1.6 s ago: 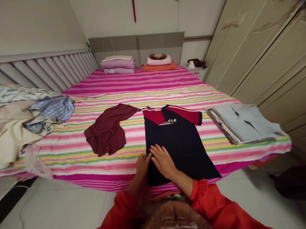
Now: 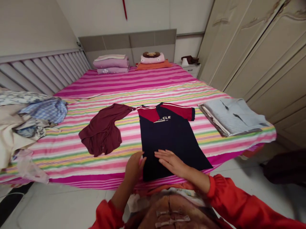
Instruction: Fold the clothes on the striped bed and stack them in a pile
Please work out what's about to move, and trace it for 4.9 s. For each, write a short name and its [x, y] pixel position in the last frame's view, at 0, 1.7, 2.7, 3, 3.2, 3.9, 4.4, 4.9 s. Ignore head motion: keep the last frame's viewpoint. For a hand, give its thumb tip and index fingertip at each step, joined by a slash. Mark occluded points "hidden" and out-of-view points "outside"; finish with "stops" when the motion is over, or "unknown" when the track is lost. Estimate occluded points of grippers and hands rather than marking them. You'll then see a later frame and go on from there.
navy and red T-shirt: [168, 138] [168, 139] [156, 147] [155, 141] stops
left hand: [145, 157]/[145, 155] [186, 109]/[181, 104] [158, 124]/[159, 119] [180, 152]/[181, 143] [182, 158]/[188, 153] [173, 124]/[177, 122] [171, 114]/[169, 106] [164, 99]/[164, 103]
right hand: [159, 161]/[153, 157] [200, 159]/[197, 162] [176, 177]/[170, 169] [190, 156]/[189, 155] [189, 160]/[191, 167] [182, 147]/[179, 139] [163, 130]/[165, 122] [164, 131]/[165, 123]

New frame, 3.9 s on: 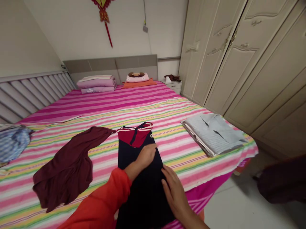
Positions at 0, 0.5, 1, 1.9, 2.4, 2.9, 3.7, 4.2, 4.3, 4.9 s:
navy and red T-shirt: [142, 173] [142, 173] [142, 173] [136, 160] [140, 154] [140, 154] [138, 164] [142, 166] stops
left hand: [155, 149]/[159, 146] [154, 134]/[152, 126] [147, 119]/[147, 122] [130, 131]/[129, 131] [152, 139]/[155, 135] [147, 122]/[148, 123] [133, 138]/[131, 137] [145, 142]/[144, 136] [146, 141]/[145, 135] [154, 131]/[152, 126]
right hand: [165, 181]/[161, 169] [146, 156]/[147, 145] [147, 157]/[147, 147] stops

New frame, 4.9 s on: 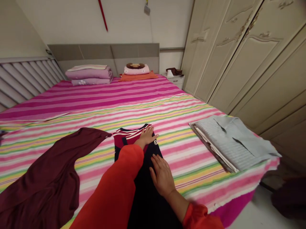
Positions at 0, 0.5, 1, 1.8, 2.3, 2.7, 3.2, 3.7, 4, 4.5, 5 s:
navy and red T-shirt: [143, 173] [143, 173] [143, 173] [143, 173] [143, 173] [143, 173] [143, 173] [143, 173] [143, 173] [146, 190] [142, 197]
left hand: [157, 135]/[154, 128] [136, 155]/[137, 146] [144, 195]/[144, 177] outside unknown
right hand: [151, 168]/[150, 158] [151, 168]/[150, 157] [149, 177]/[145, 164] outside outside/[127, 211] [119, 203]/[116, 187] outside outside/[179, 219] [175, 195]/[179, 194] [179, 228]/outside outside

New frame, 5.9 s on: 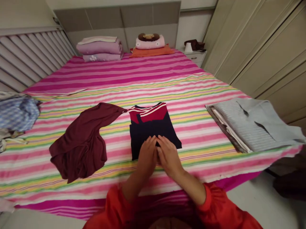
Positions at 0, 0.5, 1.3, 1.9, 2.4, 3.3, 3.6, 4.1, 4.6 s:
navy and red T-shirt: [152, 129] [152, 129] [154, 151] [157, 163] [155, 152] [155, 154] [155, 154] [155, 154] [159, 134]
left hand: [155, 145]/[156, 138] [141, 154]/[141, 142] [132, 179]/[145, 167] [131, 176]/[133, 173] [134, 140]/[135, 139] [147, 143]/[147, 135] [135, 147]/[135, 138] [160, 165]/[164, 152] [152, 130]/[154, 124]
right hand: [160, 144]/[157, 137] [178, 153]/[177, 140] [181, 173]/[169, 166] [186, 164]/[185, 162] [172, 136]/[171, 134] [156, 145]/[157, 134] [166, 144]/[166, 134] [186, 148]/[181, 141] [204, 155]/[192, 155]

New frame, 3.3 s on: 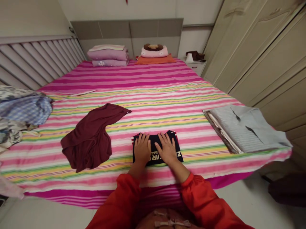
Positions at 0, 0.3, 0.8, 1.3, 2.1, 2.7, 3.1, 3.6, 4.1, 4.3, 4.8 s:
navy and red T-shirt: [155, 148] [155, 148] [155, 148] [160, 131] [147, 144] [147, 144] [147, 144] [147, 144] [145, 143] [150, 144] [246, 132]
left hand: [148, 140]/[148, 134] [138, 143]/[138, 136] [159, 160]/[163, 149] [153, 128]/[155, 123] [153, 145]/[154, 136] [139, 126]/[139, 122] [158, 156]/[160, 147] [169, 172]/[171, 161] [159, 173]/[165, 167] [156, 171]/[163, 167] [157, 168]/[161, 162]
right hand: [156, 142]/[157, 134] [166, 142]/[166, 134] [184, 146]/[179, 141] [198, 151]/[189, 153] [153, 149]/[150, 140] [155, 146]/[153, 138] [143, 145]/[138, 139] [142, 134]/[140, 128] [146, 141]/[152, 137] [151, 140]/[155, 139] [240, 124]/[236, 121]

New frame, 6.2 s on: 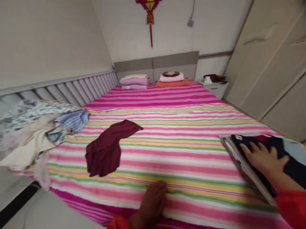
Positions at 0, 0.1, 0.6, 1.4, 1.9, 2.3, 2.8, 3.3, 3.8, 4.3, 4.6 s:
maroon garment: [107, 147] [107, 147] [107, 147] [115, 158] [118, 157] [119, 157] [119, 156] [117, 158] [129, 166] [138, 169] [141, 167]
left hand: [163, 194]/[167, 189] [163, 195]/[168, 190] [117, 174]/[115, 172] [141, 202]/[139, 204] [119, 182]/[119, 180] [126, 201]/[126, 198] [133, 187]/[130, 195] [117, 181]/[116, 180] [111, 169]/[108, 175] [110, 165]/[111, 164] [127, 164]/[128, 163]
right hand: [243, 142]/[247, 139] [233, 147]/[237, 142] [157, 202]/[157, 191] [149, 207]/[152, 185] [144, 200]/[143, 186] [141, 188]/[138, 188] [140, 196]/[139, 191] [147, 190]/[146, 186] [182, 212]/[183, 205] [189, 200]/[194, 205] [190, 206]/[197, 215]

